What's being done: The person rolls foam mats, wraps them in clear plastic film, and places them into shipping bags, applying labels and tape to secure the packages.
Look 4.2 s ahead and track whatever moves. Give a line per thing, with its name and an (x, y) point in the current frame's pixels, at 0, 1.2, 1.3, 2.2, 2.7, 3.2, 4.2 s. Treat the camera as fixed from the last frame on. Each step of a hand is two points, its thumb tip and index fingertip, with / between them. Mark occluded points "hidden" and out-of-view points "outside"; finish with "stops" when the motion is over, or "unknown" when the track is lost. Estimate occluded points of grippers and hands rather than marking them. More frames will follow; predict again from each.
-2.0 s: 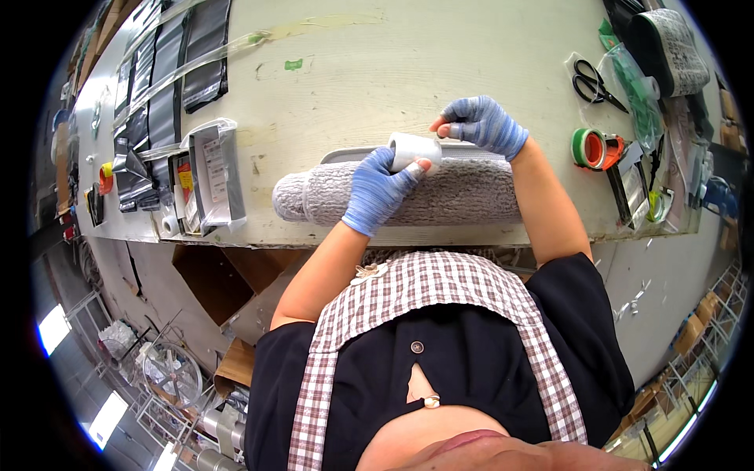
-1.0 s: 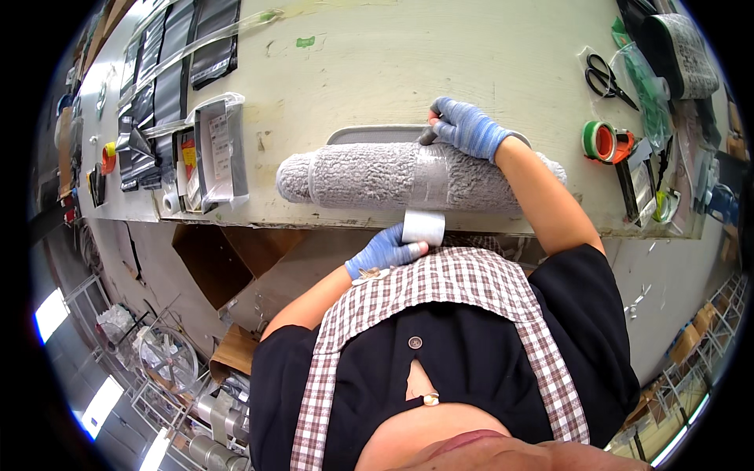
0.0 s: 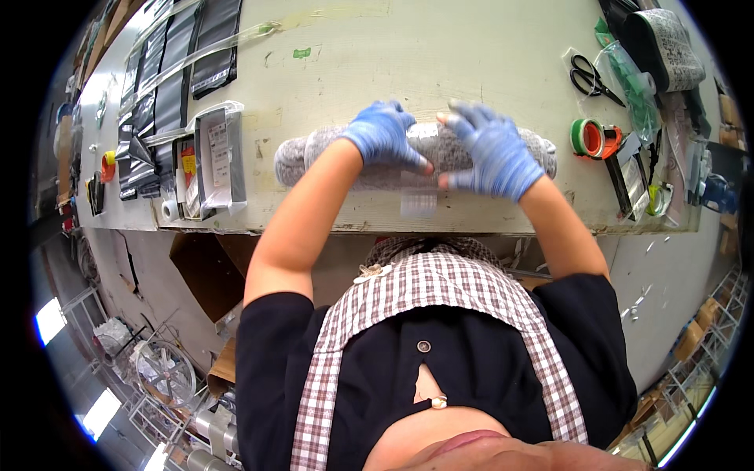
rolled gray fluffy mat: (417, 155) (417, 57) (414, 24) (416, 53) (419, 38) (424, 55) (422, 64)
small white stretch film roll: (418, 203) (426, 104) (424, 68) (439, 105) (445, 91) (446, 105) (279, 137)
left hand: (424, 169)/(409, 118) (430, 96)/(428, 107) (430, 63)/(426, 74) (442, 106)/(431, 98) (449, 93)/(441, 88) (450, 104)/(445, 104) (295, 143)/(274, 137)
right hand: (447, 158)/(446, 117) (434, 62)/(421, 19) (431, 12)/outside (442, 59)/(440, 18) (449, 43)/(448, 9) (461, 41)/(455, 9) (458, 94)/(452, 37)

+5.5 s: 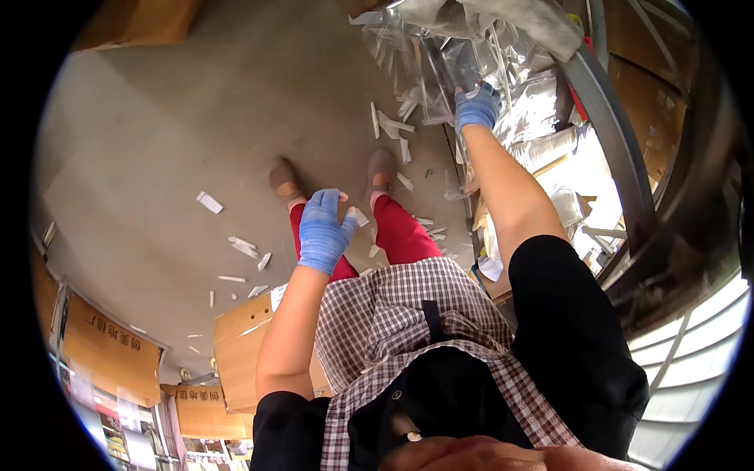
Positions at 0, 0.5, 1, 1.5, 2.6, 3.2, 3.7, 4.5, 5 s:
rolled gray fluffy mat: hidden hidden hidden hidden (623, 200) (595, 289) (592, 278) stops
clear plastic bag: (418, 65) (421, 70) (422, 63) (388, 129) hidden (644, 175) (628, 184) (581, 132) (569, 134)
left hand: (351, 210)/(343, 197) (410, 117)/(402, 104) (466, 62)/(460, 62) (299, 160)/(311, 169) unknown
right hand: (457, 89)/(474, 83) (468, 63)/(473, 63) (447, 93)/(461, 86) (434, 61)/(446, 48) (636, 258)/(648, 227) (661, 300)/(663, 287) (659, 290)/(664, 291) (627, 234)/(637, 211) (634, 224)/(642, 198)

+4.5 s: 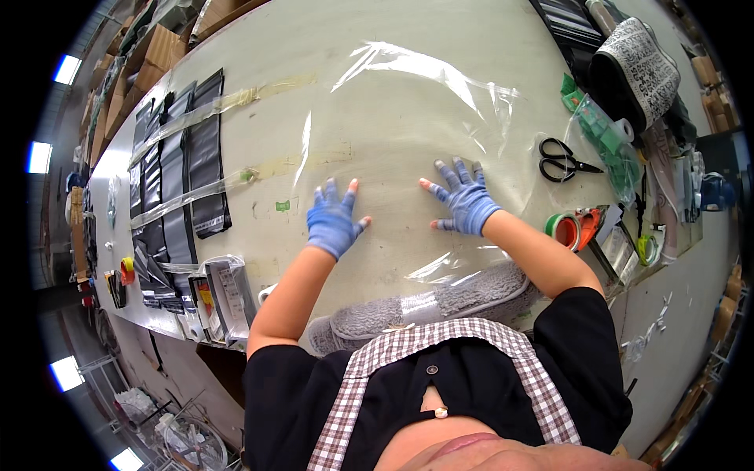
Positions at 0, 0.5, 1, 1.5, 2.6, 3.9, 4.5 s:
rolled gray fluffy mat: (424, 307) (424, 307) (424, 307) (424, 307) (428, 289) (406, 222) (398, 182)
clear plastic bag: (406, 159) (414, 167) (408, 178) (409, 177) (409, 177) (406, 173) (401, 150)
left hand: (364, 215)/(349, 179) (350, 157)/(341, 134) (338, 108)/(323, 93) (344, 245)/(335, 198) (340, 322)/(298, 287) (397, 257)/(394, 254) (386, 233)/(386, 209)
right hand: (435, 219)/(426, 177) (410, 230)/(399, 191) (423, 246)/(412, 206) (428, 245)/(422, 203) (538, 269)/(551, 242) (446, 237)/(428, 185) (425, 178)/(420, 156)

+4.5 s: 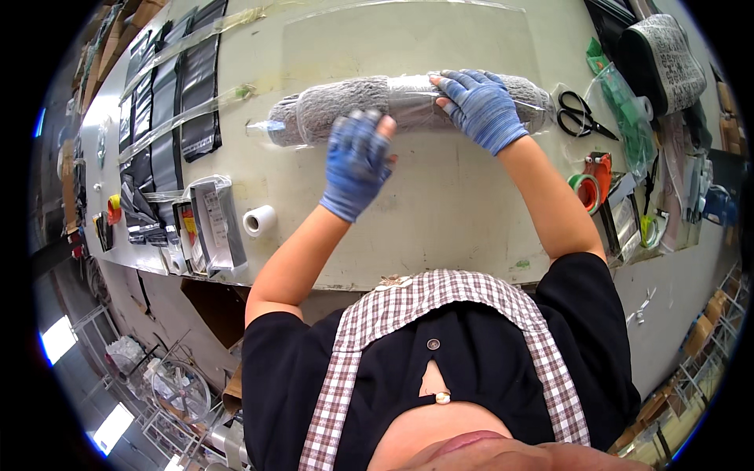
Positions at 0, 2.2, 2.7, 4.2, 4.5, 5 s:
rolled gray fluffy mat: (409, 102) (397, 165) (418, 144) (407, 166) stops
clear plastic bag: (409, 82) (407, 160) (428, 150) (424, 194) stops
left hand: (390, 154)/(395, 125) (323, 187)/(312, 146) (347, 183)/(352, 123) (388, 191)/(398, 131) stops
right hand: (440, 100)/(438, 77) (498, 181)/(476, 127) (494, 146)/(485, 112) (413, 127)/(412, 113) (413, 119)/(413, 112) (411, 121)/(410, 114)

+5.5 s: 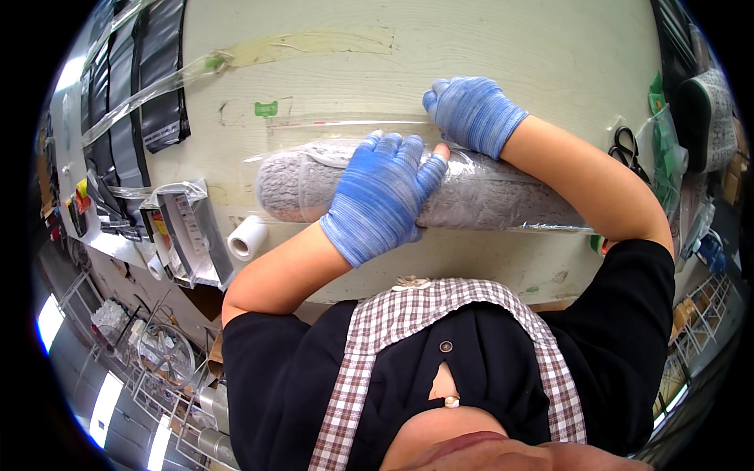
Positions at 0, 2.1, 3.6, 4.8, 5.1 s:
rolled gray fluffy mat: (432, 186) (477, 128) (494, 126) (472, 135) (506, 174)
clear plastic bag: (432, 180) (477, 128) (494, 126) (472, 135) (506, 174)
long dark gray shipping bag: (101, 118) (101, 118) (93, 188) (51, 245) (43, 268)
left hand: (417, 215)/(443, 148) (413, 117)/(422, 35) (135, 226)/(120, 221) unknown

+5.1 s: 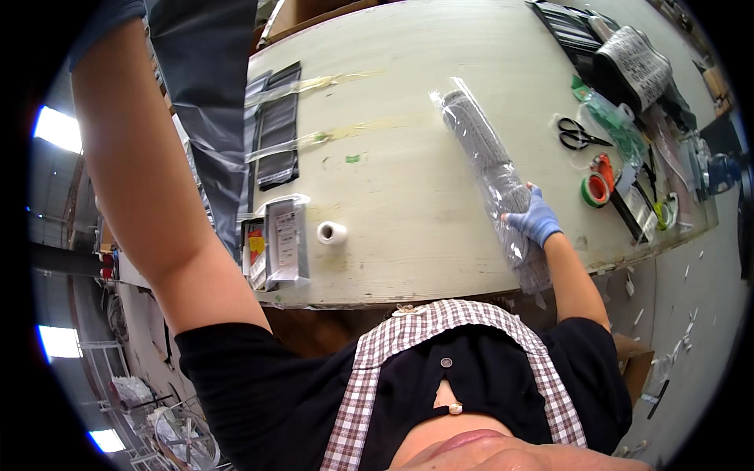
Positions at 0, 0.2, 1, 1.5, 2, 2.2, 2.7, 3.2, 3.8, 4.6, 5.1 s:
rolled gray fluffy mat: (501, 183) (525, 197) (512, 154) (538, 170) (547, 234) (536, 262) (510, 267) (521, 269) (491, 185) (458, 200) (470, 216)
clear plastic bag: (501, 183) (525, 197) (512, 154) (538, 170) (547, 234) (536, 262) (510, 267) (521, 269) (491, 185) (458, 200) hidden
long dark gray shipping bag: (204, 144) (290, 77) (356, 79) (448, 128) (457, 117) (460, 117) (469, 126) (469, 126) (439, 93) (442, 108) (462, 185)
right hand: (504, 215)/(531, 184) (528, 229)/(556, 197) (396, 33)/(392, 16) (538, 198)/(563, 164) (561, 290)/(553, 246) (546, 317)/(543, 275) (515, 312)/(523, 266) (527, 306)/(529, 269) (478, 209)/(505, 184) (481, 201)/(485, 203) (607, 213)/(608, 219)

